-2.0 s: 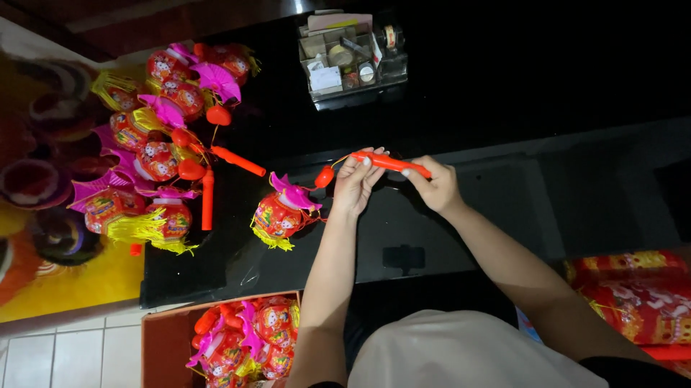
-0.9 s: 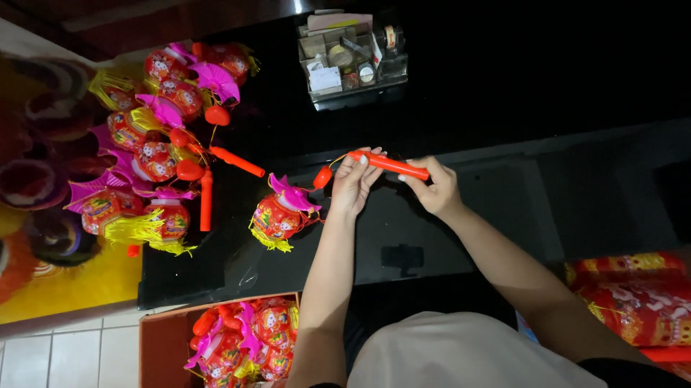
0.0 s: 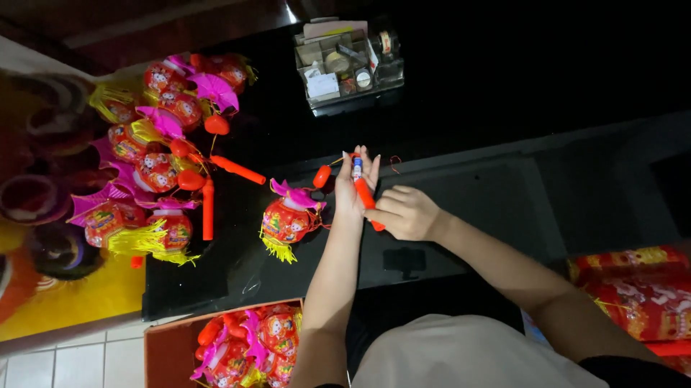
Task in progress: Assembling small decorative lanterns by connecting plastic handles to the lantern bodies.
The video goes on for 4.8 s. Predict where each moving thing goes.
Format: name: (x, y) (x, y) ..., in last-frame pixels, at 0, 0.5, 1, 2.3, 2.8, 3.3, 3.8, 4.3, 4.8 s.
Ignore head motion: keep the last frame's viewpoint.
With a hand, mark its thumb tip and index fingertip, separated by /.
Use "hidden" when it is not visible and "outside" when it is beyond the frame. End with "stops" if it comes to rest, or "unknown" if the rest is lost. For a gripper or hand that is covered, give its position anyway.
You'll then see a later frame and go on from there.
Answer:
red plastic lantern handle: (368, 204) (391, 130) (368, 169) (398, 175) (374, 170) (380, 172) (384, 172) (378, 171) (380, 168)
blue and white battery: (357, 168) (358, 174) (360, 168) (371, 139) stops
blue and white battery: hidden (365, 175) (365, 171) (380, 141) stops
left hand: (346, 153)/(357, 149) (349, 153)/(362, 149) (350, 154)/(361, 150) (354, 156)/(360, 150) (349, 156)/(353, 149) (358, 159)/(357, 149) stops
right hand: (373, 213)/(365, 213) (392, 111)/(388, 123) (362, 183)/(365, 161) (385, 179)/(384, 161) (381, 180)/(380, 183) (386, 182)/(385, 171) (386, 182)/(388, 172) (382, 181)/(385, 168) (384, 181)/(390, 163)

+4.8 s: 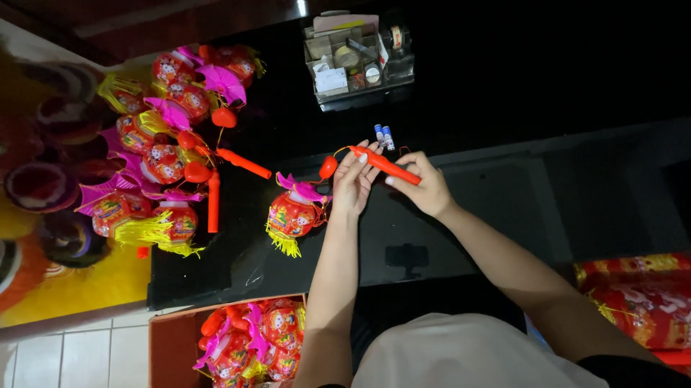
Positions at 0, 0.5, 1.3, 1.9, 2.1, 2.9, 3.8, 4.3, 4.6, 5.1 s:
red lantern with pink roof and yellow tassel: (293, 213) (293, 213) (293, 213) (293, 213) (293, 213) (285, 212) (330, 226) (363, 230) (367, 229) (337, 215)
red plastic lantern handle: (388, 166) (388, 167) (388, 168) (383, 167) (388, 168) (400, 170) (405, 191) (419, 220) (412, 217) (392, 180)
left hand: (366, 157)/(366, 142) (368, 159)/(365, 143) (368, 160)/(363, 145) (369, 160)/(364, 146) (369, 161)/(365, 147) (357, 217)/(351, 197) (304, 216)/(323, 212) (372, 249)/(352, 214) (370, 241)/(367, 207) (320, 214)/(327, 201)
right hand: (391, 179)/(397, 161) (392, 181)/(398, 165) (391, 179)/(396, 165) (394, 175)/(389, 174) (391, 179)/(393, 165) (402, 179)/(400, 166) (413, 192)/(396, 199) (398, 225)/(391, 203) (408, 214)/(389, 206) (402, 187)/(388, 176)

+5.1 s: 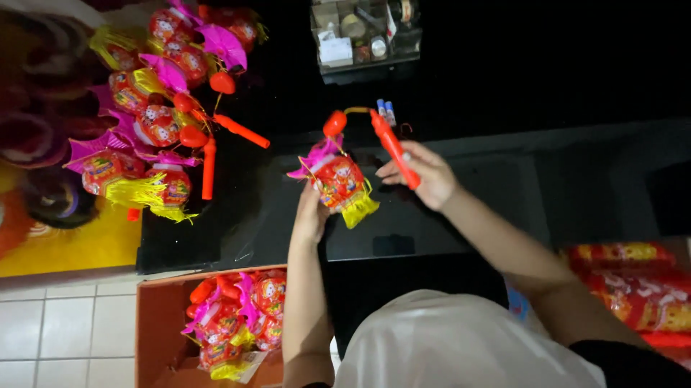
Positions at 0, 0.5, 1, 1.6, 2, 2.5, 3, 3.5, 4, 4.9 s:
red lantern with pink roof and yellow tassel: (338, 181) (331, 193) (190, 303) (226, 333) stops
red plastic lantern handle: (395, 150) (351, 162) (223, 267) hidden hidden hidden hidden hidden hidden hidden
red lantern with pink roof and heart charm: (234, 30) (234, 30) (234, 30) (234, 30) (234, 30) (254, 175) (343, 190) (392, 212) (336, 159) (343, 170)
red plastic lantern handle: (243, 131) (243, 131) (243, 131) (243, 131) (205, 148) (201, 126) (363, 183) (402, 167) (414, 129) (411, 153)
left hand: (320, 181)/(327, 170) (311, 192)/(315, 187) (194, 297)/(172, 320) (234, 204)/(195, 207) (218, 150)/(200, 157) (226, 132)/(196, 121) (382, 195)/(367, 175) (345, 233)/(374, 154) (306, 170)/(346, 145) (330, 178)/(347, 148)
right hand: (405, 158)/(392, 147) (358, 178)/(357, 155) (244, 282)/(225, 263) (323, 179)/(323, 153) (343, 155)/(350, 123) (341, 174)/(355, 123) (371, 196)/(367, 157) (404, 181)/(399, 159) (418, 123)/(405, 119) (412, 136)/(400, 146)

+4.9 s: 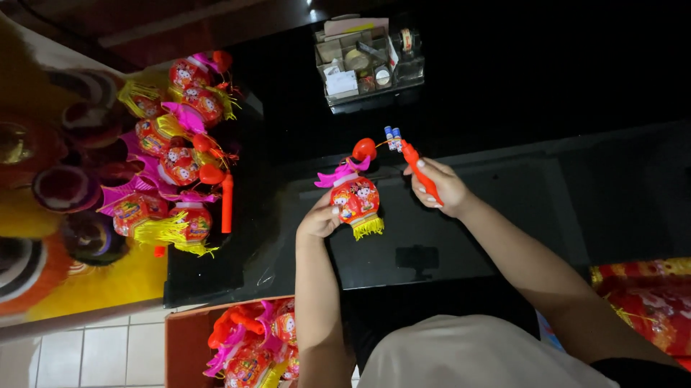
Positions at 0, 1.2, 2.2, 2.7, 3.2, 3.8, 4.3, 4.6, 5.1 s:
red lantern with pink roof and heart charm: (354, 198) (359, 206) (354, 211) (363, 242) (386, 207) (342, 229) (321, 219) (302, 215) (302, 215)
red plastic lantern handle: (422, 175) (413, 191) (402, 185) (418, 237) (411, 219) (433, 196) (418, 188) (417, 190) (401, 183)
left hand: (340, 209)/(356, 177) (341, 219)/(363, 183) (353, 230)/(349, 181) (365, 260)/(373, 220) (383, 233)/(370, 191) (316, 215)/(358, 203) (319, 208)/(285, 198) (406, 193)/(390, 185) (383, 170)/(384, 154)
right hand: (419, 162)/(408, 172) (408, 179)/(400, 180) (407, 202)/(403, 197) (432, 243)/(415, 235) (412, 224)/(403, 205) (437, 174)/(421, 185) (413, 172)/(402, 182) (411, 175)/(401, 184) (403, 181)/(395, 188)

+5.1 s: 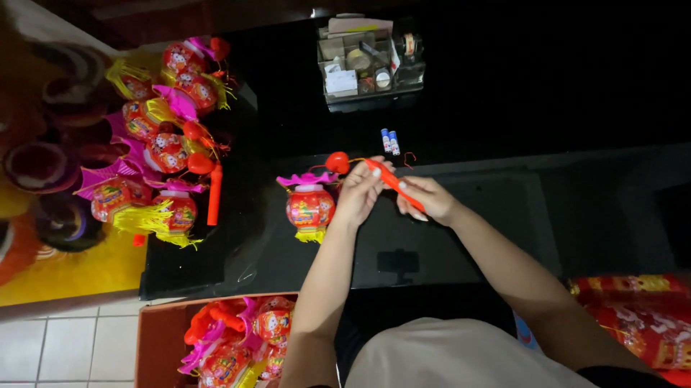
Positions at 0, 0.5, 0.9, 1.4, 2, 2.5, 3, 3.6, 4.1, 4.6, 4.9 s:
red plastic lantern handle: (397, 186) (393, 180) (396, 178) (396, 174) (394, 175) (395, 176) (398, 181) (381, 178) (384, 192) stops
blue and white battery: (385, 140) (385, 140) (385, 140) (385, 140) (385, 140) (385, 140) (385, 140) (385, 140) (382, 136) (395, 163) (401, 154)
left hand: (380, 172)/(381, 157) (369, 169)/(368, 157) (370, 169)/(369, 157) (367, 168)/(366, 157) (364, 167)/(364, 157) (366, 167)/(366, 158) (357, 164)/(357, 158) (372, 169)/(362, 167) (384, 178)/(374, 175) (385, 180)/(373, 176) (389, 183)/(375, 179)
right hand: (399, 184)/(390, 191) (395, 187)/(393, 178) (401, 188)/(404, 178) (403, 182)/(409, 178) (402, 183)/(407, 172) (402, 184)/(405, 171) (402, 188)/(404, 176) (396, 180)/(394, 166) (380, 157)/(380, 136) (391, 172)/(389, 154) (404, 152)/(403, 139)

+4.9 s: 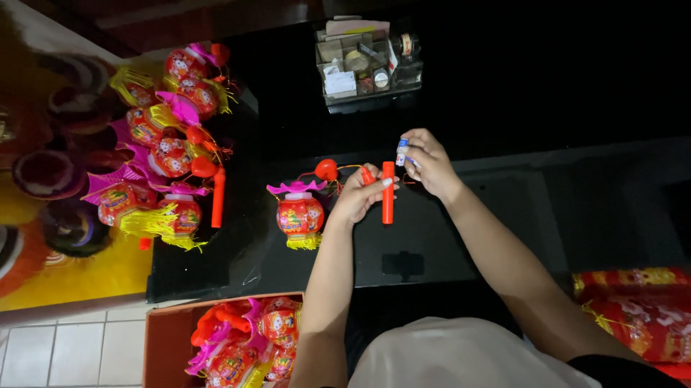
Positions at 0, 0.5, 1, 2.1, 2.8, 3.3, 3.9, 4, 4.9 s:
red plastic lantern handle: (388, 193) (387, 193) (386, 190) (387, 184) (383, 171) (378, 177) (381, 174) (380, 174) (387, 173)
blue and white battery: (402, 152) (391, 157) (386, 163) hidden hidden hidden hidden hidden hidden
blue and white battery: hidden hidden (426, 159) (402, 154) (376, 149) hidden hidden hidden hidden
left hand: (390, 180)/(376, 176) (393, 185)/(375, 177) (392, 185)/(371, 176) (394, 186)/(371, 179) (384, 170)/(362, 171) (361, 157)/(363, 154) (365, 165)/(361, 151) (365, 164)/(361, 152) (371, 165)/(367, 152)
right hand: (404, 149)/(403, 137) (394, 159)/(391, 146) (420, 134)/(414, 126) (404, 151)/(401, 138) (376, 195)/(382, 162) (381, 189)/(379, 168) (387, 185)/(381, 170) (387, 185)/(382, 170) (390, 181)/(392, 175)

